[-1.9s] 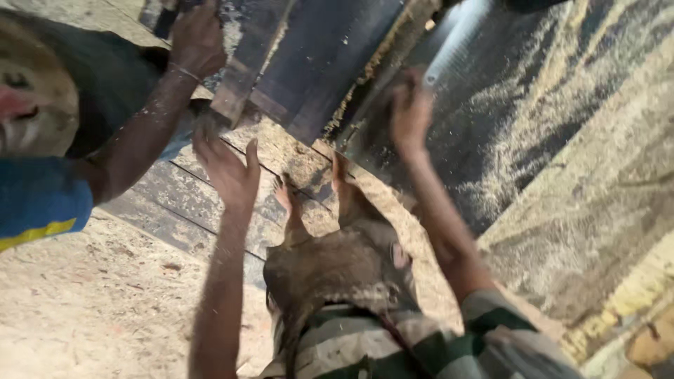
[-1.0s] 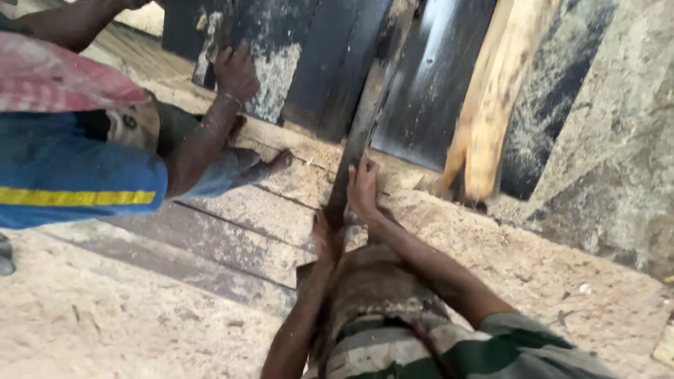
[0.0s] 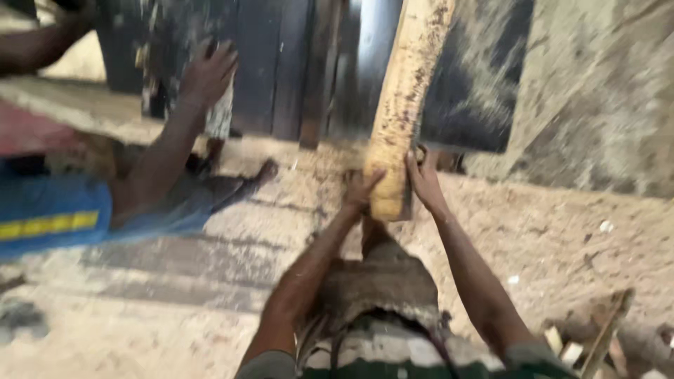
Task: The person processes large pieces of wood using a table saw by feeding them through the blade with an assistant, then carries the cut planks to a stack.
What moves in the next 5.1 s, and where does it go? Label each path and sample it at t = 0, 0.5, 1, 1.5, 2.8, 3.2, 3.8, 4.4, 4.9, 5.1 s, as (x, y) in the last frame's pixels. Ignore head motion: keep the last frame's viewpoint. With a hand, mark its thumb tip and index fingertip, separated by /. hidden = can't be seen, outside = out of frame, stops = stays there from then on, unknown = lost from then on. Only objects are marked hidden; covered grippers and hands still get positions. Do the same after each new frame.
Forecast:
bark-speckled timber piece: (411, 105) (339, 172) (342, 111) (343, 52) outside outside (380, 3) (351, 174) (333, 132) (336, 96)
left hand: (382, 178)/(381, 175) (321, 275)/(319, 267) (330, 231)/(326, 214) (333, 112)/(313, 89) (332, 35)/(317, 5) (327, 159)/(316, 146) (318, 204)/(310, 195) (325, 273)/(334, 264) (317, 245)/(321, 243) (326, 217)/(319, 212)
right hand: (413, 158)/(424, 145) (343, 209)/(350, 199) (347, 150)/(354, 140) (356, 87)/(367, 76) outside unknown

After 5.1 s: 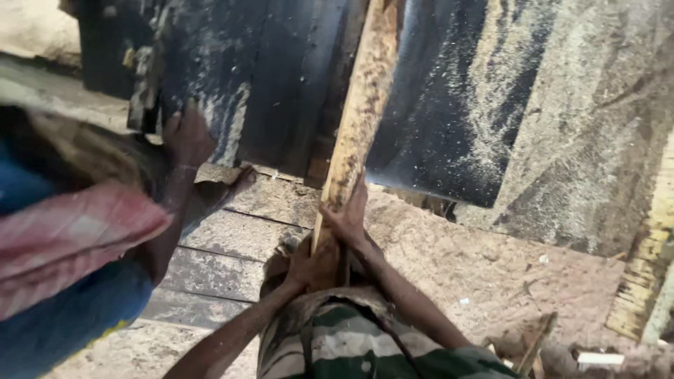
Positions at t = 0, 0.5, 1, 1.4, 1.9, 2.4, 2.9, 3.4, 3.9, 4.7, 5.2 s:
bark-speckled timber piece: (360, 126) (375, 66) (382, 69) (371, 86) (386, 36) (407, 28) (428, 20) (386, 146) (339, 176) (359, 95) (362, 58)
left hand: (329, 244)/(319, 235) (375, 150)/(347, 104) (364, 172)/(353, 128) (338, 164)/(346, 141) (355, 71)/(360, 43) (335, 191)/(323, 174) (373, 206)/(358, 174) (356, 253)/(343, 230) (297, 289)/(315, 282) (349, 201)/(324, 163) (369, 129)/(349, 83)
right hand: (320, 203)/(364, 169) (347, 100)/(394, 67) (370, 116)/(390, 97) (380, 133)/(389, 119) (404, 39)/(408, 29) unknown

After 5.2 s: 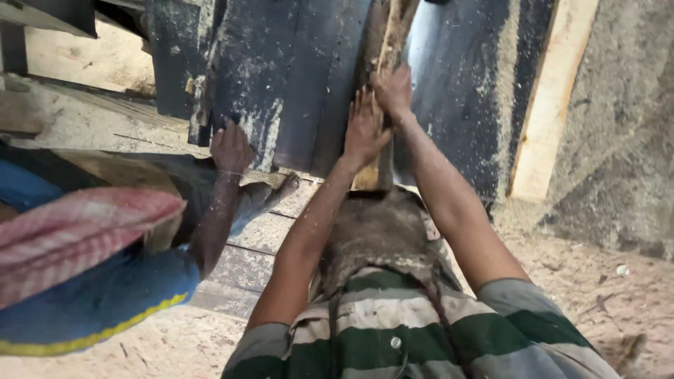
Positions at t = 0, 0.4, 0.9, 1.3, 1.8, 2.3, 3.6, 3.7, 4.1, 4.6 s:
bark-speckled timber piece: (388, 68) (387, 99) (399, 62) hidden hidden hidden hidden hidden hidden hidden
left hand: (394, 133)/(372, 92) (365, 177)/(360, 155) (376, 96)/(371, 73) (371, 174)/(361, 157) (313, 265)/(303, 260) (282, 283)/(277, 288) (274, 132)/(263, 124) (251, 108)/(234, 96) (240, 145)/(227, 125) (209, 2)/outside
right hand: (374, 76)/(400, 67) (397, 146)/(398, 132) (419, 56)/(415, 52) unknown

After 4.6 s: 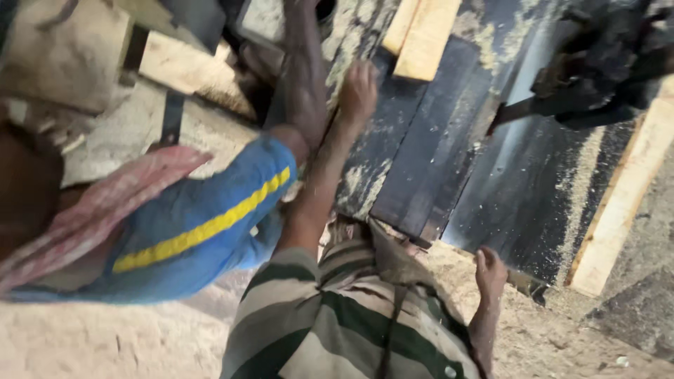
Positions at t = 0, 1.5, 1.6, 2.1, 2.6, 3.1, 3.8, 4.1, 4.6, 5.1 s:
dark flat guide strip: (463, 168) (463, 168) (463, 168) (463, 168) (463, 168) (463, 168) (463, 168) (463, 168) (438, 203) (401, 165)
pale flat plank: (626, 195) (626, 195) (626, 195) (626, 195) (626, 195) (626, 195) (562, 212) (502, 238) (517, 262) (513, 221)
left hand: (374, 72)/(370, 64) (365, 16)/(367, 13) (365, 17)/(367, 14) (363, 26)/(366, 23) (365, 14)/(366, 14) (421, 184)/(407, 161) (434, 283)/(423, 272) (433, 256)/(424, 256) (423, 296)/(412, 281) (411, 274)/(393, 266)
right hand: (479, 246)/(484, 242) (423, 339)/(422, 338) (422, 340)/(421, 340) (435, 352)/(433, 351) (464, 341)/(461, 341) (507, 327)/(505, 324) (539, 267)/(585, 269) (478, 318)/(495, 310) outside/(546, 377) (560, 363)/(574, 356)

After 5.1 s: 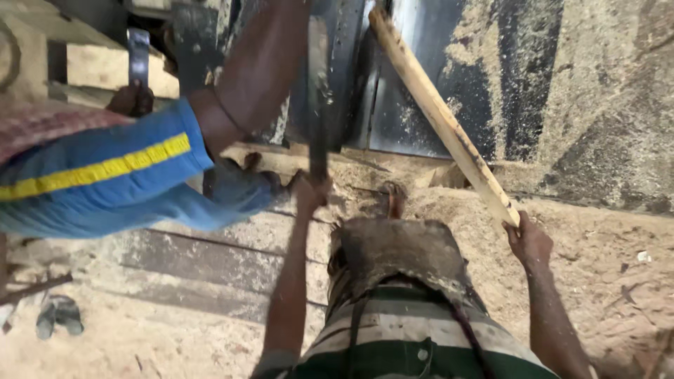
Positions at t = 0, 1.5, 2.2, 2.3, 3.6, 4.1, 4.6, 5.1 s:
dark flat guide strip: (318, 95) (287, 103) stops
pale flat plank: (442, 116) (390, 165) (389, 147) (390, 145) (406, 75) (415, 54) (418, 42) hidden
left hand: (333, 178)/(317, 178) (371, 239)/(358, 222) (369, 213)/(373, 209) (368, 207)/(372, 206) (386, 151)/(368, 123) (394, 94)/(376, 67) (374, 167)/(359, 154) (348, 234)/(335, 228)
right hand: (503, 222)/(515, 212) (383, 238)/(395, 216) (383, 217)/(399, 195) (382, 210)/(398, 190) (394, 103)/(407, 89) (406, 50)/(417, 34) outside (478, 66)/(509, 56)

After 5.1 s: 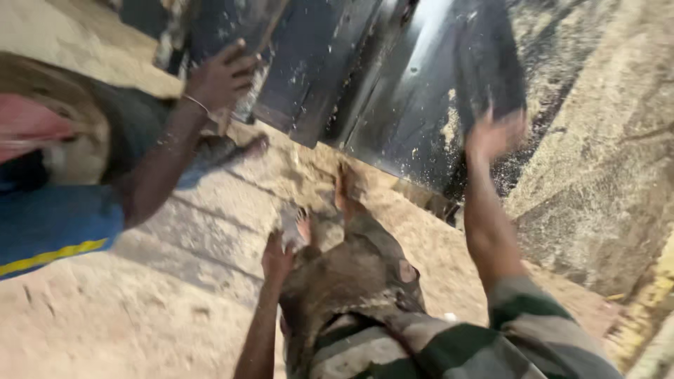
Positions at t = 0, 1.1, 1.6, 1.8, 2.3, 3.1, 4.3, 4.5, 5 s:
long whitish log slab: (648, 311) (648, 311) outside (637, 273) (520, 221) (329, 322) outside outside outside
left hand: (293, 240)/(282, 228) (406, 224)/(408, 210) (498, 273)/(487, 258) (576, 315)/(554, 293) (446, 258)/(439, 251) outside outside outside outside
right hand: (486, 114)/(520, 116) outside outside/(647, 378) (576, 361)/(556, 334) (431, 306)/(409, 277) outside/(319, 361) outside outside outside

